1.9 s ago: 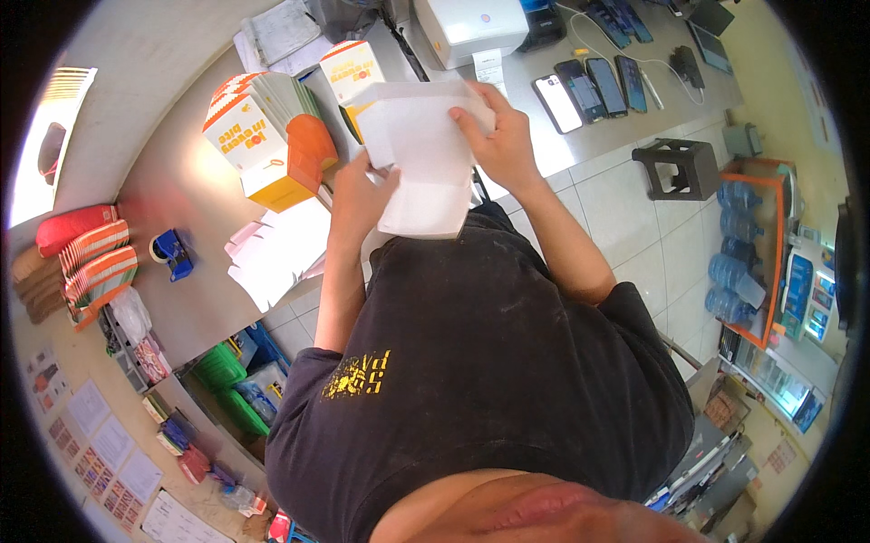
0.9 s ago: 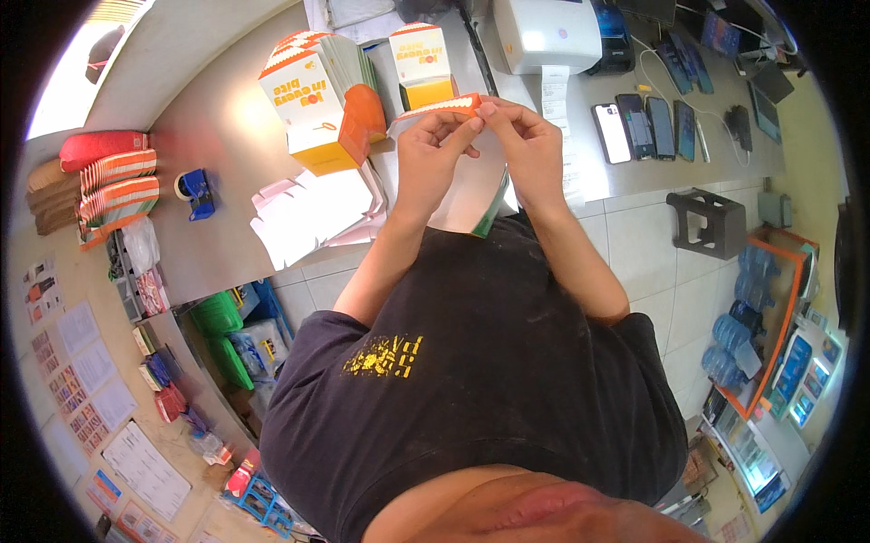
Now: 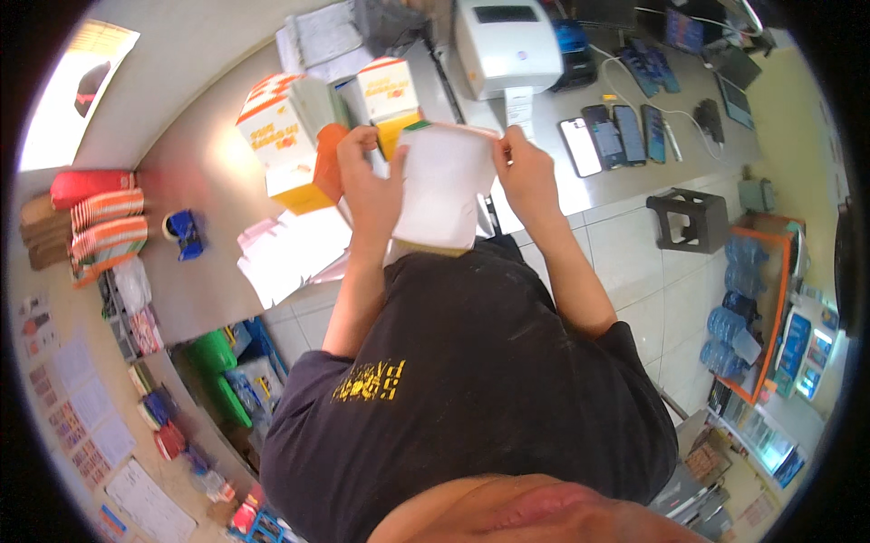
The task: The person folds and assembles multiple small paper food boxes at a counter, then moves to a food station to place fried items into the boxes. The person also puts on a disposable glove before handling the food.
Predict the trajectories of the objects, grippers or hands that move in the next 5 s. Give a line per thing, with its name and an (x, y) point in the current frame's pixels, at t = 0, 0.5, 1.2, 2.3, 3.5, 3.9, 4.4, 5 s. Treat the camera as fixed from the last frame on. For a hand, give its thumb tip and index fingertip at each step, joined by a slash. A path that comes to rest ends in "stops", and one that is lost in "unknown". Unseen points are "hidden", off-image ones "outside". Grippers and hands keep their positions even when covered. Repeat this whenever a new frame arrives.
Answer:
yellow and white paper food box: (442, 183) (473, 183) (505, 153) (496, 148) (485, 163) (492, 173) (485, 182) (477, 196)
left hand: (397, 148)/(382, 134) (437, 146)/(435, 128) (456, 126)/(452, 111) (459, 131)/(451, 119) (474, 145)/(454, 120) (466, 156)/(440, 136) (463, 154)/(445, 138) (465, 164)/(440, 134)
right hand: (494, 143)/(505, 149) (467, 135)/(470, 127) (482, 131)/(472, 119) (477, 127)/(457, 122) (473, 137)/(463, 121) (462, 157)/(453, 146) (454, 148)/(448, 139) (454, 155)/(449, 154)

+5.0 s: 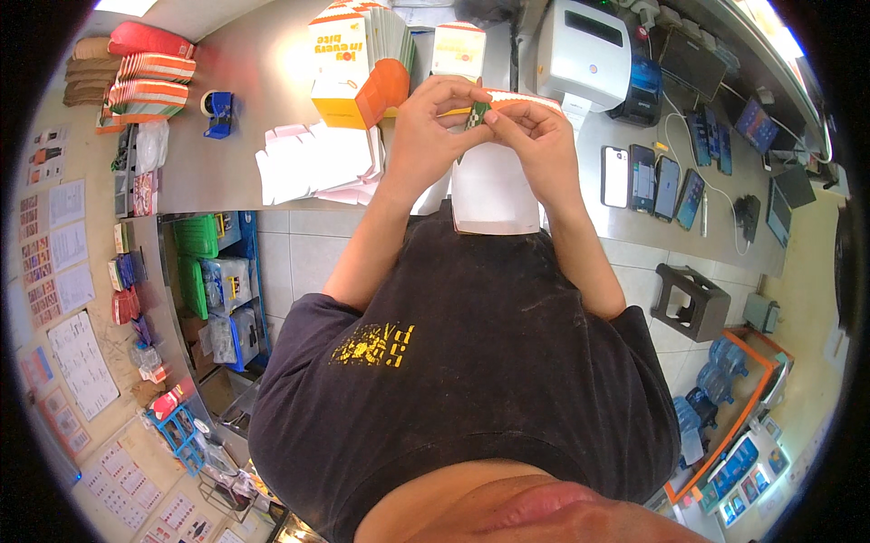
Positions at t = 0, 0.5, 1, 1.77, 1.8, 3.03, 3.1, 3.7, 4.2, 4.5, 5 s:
yellow and white paper food box: (498, 163) (504, 159) (483, 160) (486, 168) (485, 169) (464, 145) (461, 149) (461, 68) (453, 63) (447, 66) (453, 61)
left hand: (498, 129)/(486, 95) (482, 129)/(484, 95) (463, 100)/(464, 79) (467, 89)/(464, 96) (465, 87)/(463, 95) (460, 139)/(460, 113) (462, 141)/(460, 107) (451, 89)/(454, 73) (432, 154)/(422, 148) (376, 153)/(347, 150) (362, 158)/(354, 155)
right hand: (491, 118)/(487, 116) (490, 122)/(481, 107) (531, 101)/(510, 82) (511, 91)/(492, 97) (510, 91)/(491, 97) (477, 165)/(491, 124) (473, 159)/(486, 124) (471, 100)/(487, 87) (475, 97)/(476, 85) (476, 97)/(479, 85) (465, 114)/(470, 106)

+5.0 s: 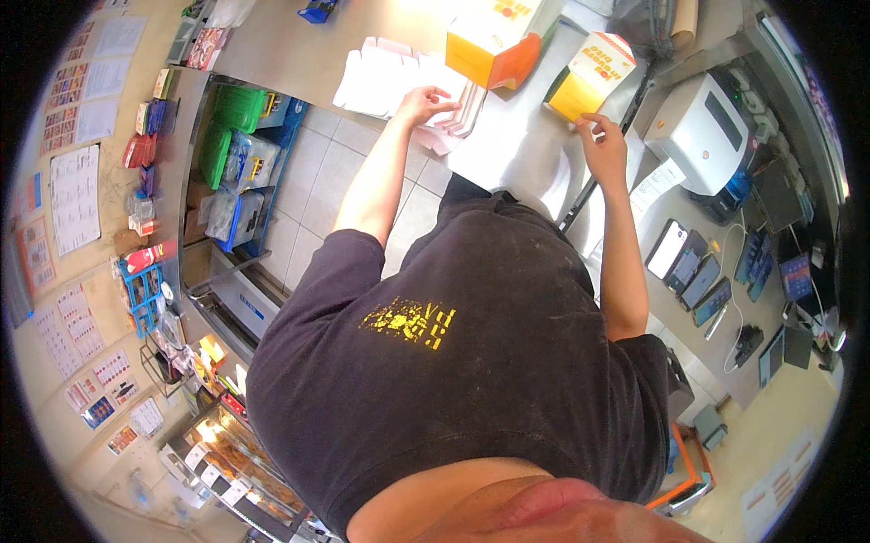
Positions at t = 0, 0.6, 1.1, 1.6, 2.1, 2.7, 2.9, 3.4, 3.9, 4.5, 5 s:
yellow and white paper food box: (400, 84) (383, 59) (377, 68) (392, 99) (576, 168) (603, 158) (574, 146) (623, 181) (663, 145) (661, 153) (643, 162)
left hand: (453, 107)/(445, 100) (385, 69)/(373, 58) (385, 71)/(366, 69) (427, 125)/(375, 91) (582, 133)/(580, 120) (609, 153)/(616, 136) (612, 151)/(613, 130) (600, 108)/(607, 84) (610, 136)/(616, 108) (616, 145)/(618, 118) (600, 156)/(579, 132)
right hand: (578, 123)/(584, 118) (489, 124)/(490, 108) (482, 136)/(480, 117) (425, 143)/(424, 78) (616, 142)/(618, 129) (615, 159)/(624, 156) (622, 150)/(623, 155) (695, 156)/(700, 172) (628, 146)/(627, 141) (625, 146)/(628, 132) (590, 161)/(589, 148)

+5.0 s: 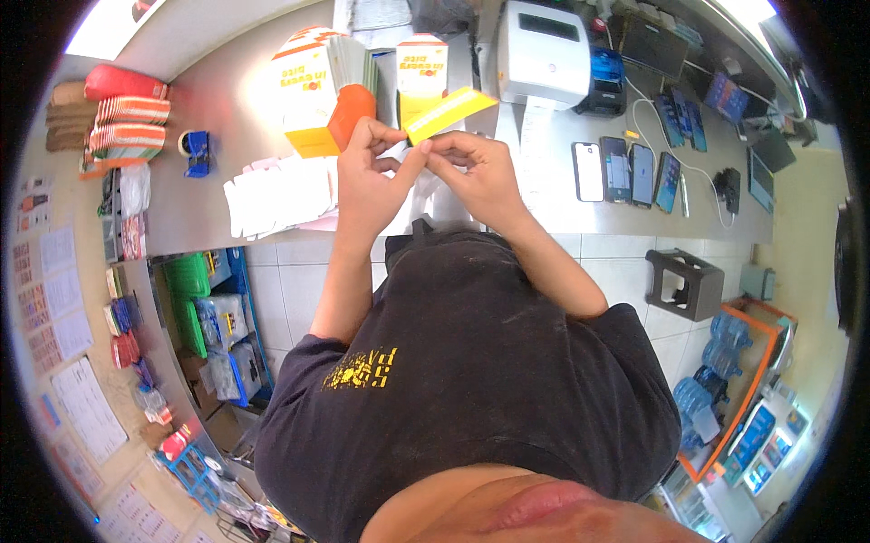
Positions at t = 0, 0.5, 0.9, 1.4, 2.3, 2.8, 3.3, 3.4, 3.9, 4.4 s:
yellow and white paper food box: (446, 125) (432, 118) (428, 99) (408, 155) (388, 177) (487, 138) (497, 146) (489, 144) (502, 138) (489, 139)
left hand: (427, 147)/(400, 142) (383, 142)/(365, 103) (399, 161)/(352, 141) (445, 144)/(448, 142) (415, 177)/(408, 168) (424, 137)/(430, 126) (443, 167)/(446, 156) (442, 164)/(445, 154) (436, 146)/(439, 142) (448, 154)/(453, 143)
right hand: (425, 158)/(420, 148) (413, 177)/(424, 166) (469, 126)/(470, 103) (475, 133)/(474, 136) (416, 173)/(424, 167) (512, 152)/(521, 158) (457, 152)/(460, 155) (459, 158)/(462, 158) (454, 155)/(471, 146) (457, 157)/(456, 158)

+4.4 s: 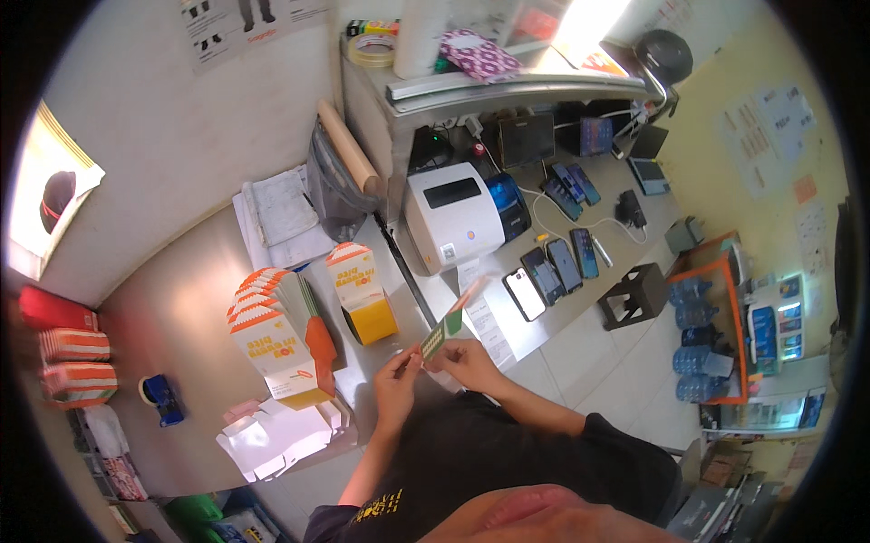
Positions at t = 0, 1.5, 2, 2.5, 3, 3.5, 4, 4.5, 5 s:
yellow and white paper food box: (449, 329) (439, 390) (433, 400) (426, 408) (403, 384) (426, 405) (454, 375) (457, 371) (468, 369)
left hand: (423, 358)/(419, 344) (414, 351)/(403, 340) (428, 365)/(423, 358) (434, 376)/(428, 364) (424, 368)/(419, 362) (374, 383)/(361, 375) (414, 371)/(402, 357) (418, 368)/(405, 352) (434, 363)/(423, 349)
right hand: (432, 359)/(428, 357) (444, 350)/(439, 334) (448, 362)/(437, 355) (445, 365)/(439, 354) (430, 373)/(437, 362) (453, 341)/(461, 334) (426, 368)/(424, 352) (433, 353)/(420, 354) (443, 349)/(427, 345)

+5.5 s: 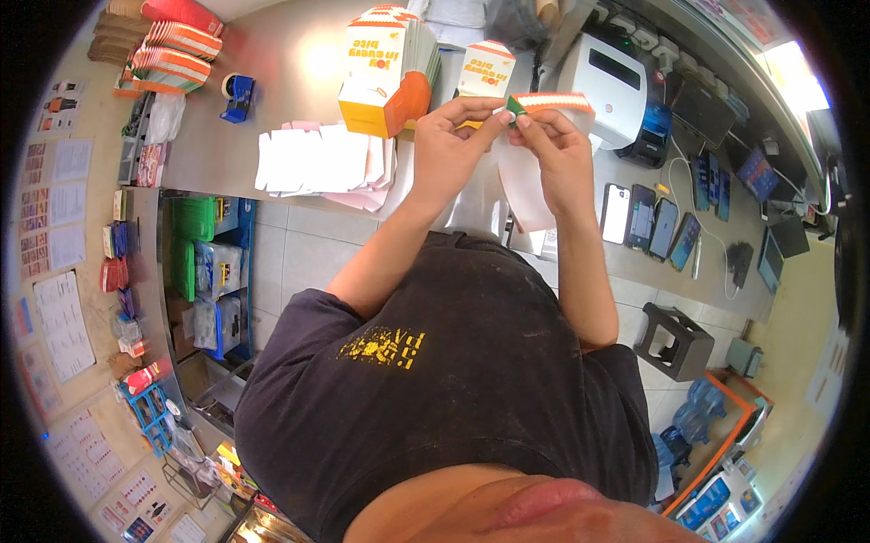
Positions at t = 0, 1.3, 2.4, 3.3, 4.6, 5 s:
yellow and white paper food box: (533, 157) (539, 161) (543, 155) (521, 174) (497, 161) (482, 109)
left hand: (506, 119)/(502, 106) (505, 117)/(504, 105) (514, 123)/(505, 104) (481, 131)/(475, 97) (499, 141)/(500, 118) (471, 107)/(465, 86)
right hand: (521, 118)/(516, 115) (519, 126)/(517, 117) (516, 122)/(509, 118) (553, 127)/(550, 109) (504, 165)/(521, 132) (480, 105)/(504, 111)

